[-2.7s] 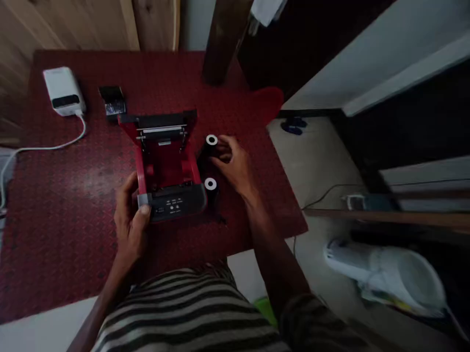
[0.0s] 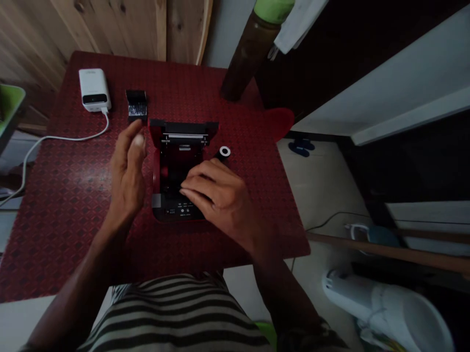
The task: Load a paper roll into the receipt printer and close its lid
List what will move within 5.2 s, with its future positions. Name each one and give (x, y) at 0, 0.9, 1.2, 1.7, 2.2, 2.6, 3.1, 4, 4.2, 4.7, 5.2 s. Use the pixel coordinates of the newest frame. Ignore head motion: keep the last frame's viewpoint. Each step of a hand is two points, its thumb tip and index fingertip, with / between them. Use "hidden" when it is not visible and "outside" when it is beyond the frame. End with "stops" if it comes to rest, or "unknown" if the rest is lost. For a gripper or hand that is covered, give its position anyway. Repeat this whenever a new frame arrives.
black paper roll with white end: (178, 179) hidden hidden hidden hidden (182, 177) (181, 183) (212, 180) (246, 201) (224, 194) (225, 196)
right hand: (181, 184)/(179, 196) (184, 198)/(181, 204) (178, 203)/(181, 202) (192, 220)/(214, 186) (188, 218)/(206, 190) (187, 218)/(204, 191) (196, 179)/(182, 180) (209, 186)/(201, 178) (241, 206)/(239, 193) (224, 204)/(221, 185) (223, 169)/(226, 149)

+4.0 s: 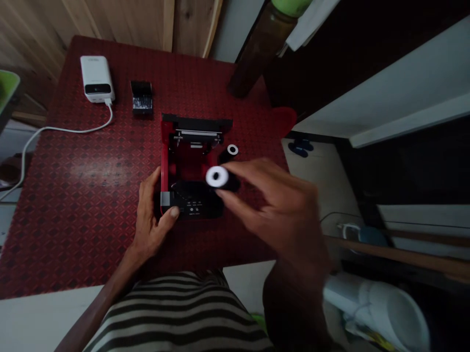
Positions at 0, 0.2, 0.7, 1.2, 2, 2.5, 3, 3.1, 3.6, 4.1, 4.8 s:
black paper roll with white end: (222, 179) (257, 201) (233, 193) stops
black paper roll with white end: (229, 154) (229, 154) (229, 154) (231, 153) (195, 169) (188, 170) (188, 172) (188, 173) (189, 173) hidden hidden
left hand: (176, 207)/(162, 168) (175, 205)/(163, 167) (173, 204)/(162, 167) (159, 189)/(163, 167) (163, 193)/(162, 169) (164, 194)/(163, 168) (164, 192)/(164, 169) (164, 192)/(164, 169) (154, 153)/(150, 135) (176, 159)/(161, 135) (177, 181)/(169, 157)
right hand: (221, 185)/(213, 177) (249, 206)/(248, 192) (229, 202)/(227, 183) (228, 167)/(232, 147) (206, 172)/(192, 169) (195, 167)/(181, 169) (203, 171)/(176, 175) (201, 178)/(177, 189) (197, 177)/(192, 193) (210, 194)/(193, 201) (203, 200)/(191, 197)

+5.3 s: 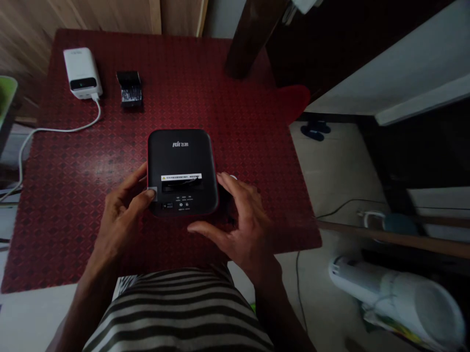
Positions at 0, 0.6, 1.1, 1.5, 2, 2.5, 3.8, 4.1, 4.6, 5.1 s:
black paper roll with white end: (231, 182) (231, 182) (231, 182) (231, 182) (231, 182) (231, 182) (231, 182) (231, 186) (245, 170) (172, 163)
black paper roll with white end: hidden hidden hidden (178, 169) (177, 165) (175, 163) (221, 135) stops
right hand: (185, 222)/(218, 170) (194, 212)/(226, 162) (192, 211)/(222, 170) (198, 199)/(206, 169) (181, 155)/(163, 150) (182, 158)/(167, 152) (223, 151)/(228, 130) (236, 194)/(233, 177) (238, 182)/(230, 159) (188, 162)/(178, 168)

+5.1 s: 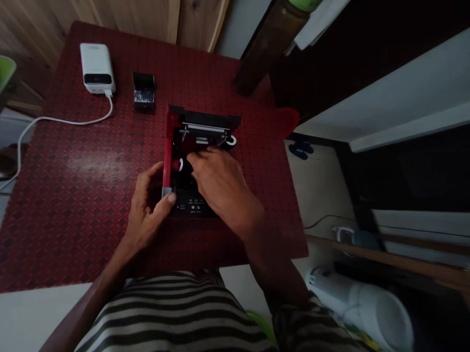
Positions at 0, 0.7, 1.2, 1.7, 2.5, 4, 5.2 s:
black paper roll with white end: (189, 166) (192, 172) (192, 173) (197, 178) hidden (192, 168) (199, 170)
left hand: (175, 192)/(166, 164) (176, 191)/(167, 165) (161, 172)/(163, 153) (178, 117)/(177, 131) (183, 174)/(176, 155) (169, 187)/(167, 168) (168, 183)/(169, 170)
right hand: (199, 166)/(187, 171) (200, 174)/(179, 183) (201, 170)/(193, 186) (207, 190)/(192, 195) (202, 190)/(196, 182) (199, 217)/(213, 191) (199, 172)/(194, 170)

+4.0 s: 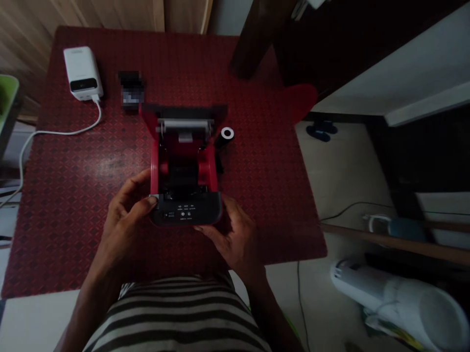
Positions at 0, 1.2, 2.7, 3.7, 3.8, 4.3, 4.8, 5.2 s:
black paper roll with white end: (183, 171) (187, 174) (234, 188) stops
black paper roll with white end: (225, 137) (225, 137) (225, 138) (177, 169) (179, 170) (177, 175) (178, 178) hidden
left hand: (158, 194)/(157, 173) (153, 191)/(159, 175) (151, 190)/(155, 172) (152, 192)/(160, 173) (152, 192)/(160, 173) (153, 191)/(160, 173) (114, 117)/(133, 113) (163, 167)/(150, 145)
right hand: (193, 222)/(207, 193) (187, 176)/(181, 175) (216, 147)/(219, 136) (191, 167)/(181, 174) (190, 166)/(181, 172) (191, 181)/(169, 194) (193, 185)/(179, 195) (198, 198)/(180, 198)

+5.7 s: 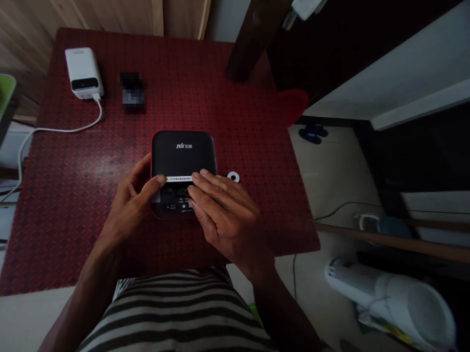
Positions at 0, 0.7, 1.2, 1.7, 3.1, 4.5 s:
black paper roll with white end: hidden hidden hidden (183, 168) (179, 161) (225, 132)
left hand: (170, 174)/(165, 154) (157, 188)/(155, 165) (161, 187)/(158, 165) (156, 187)/(155, 163) (159, 198)/(156, 165) (157, 195)/(157, 163)
right hand: (196, 197)/(180, 192) (195, 212)/(219, 180) (192, 211)/(224, 178) (194, 214)/(218, 178) (183, 163)/(169, 159) (230, 192)/(229, 173)

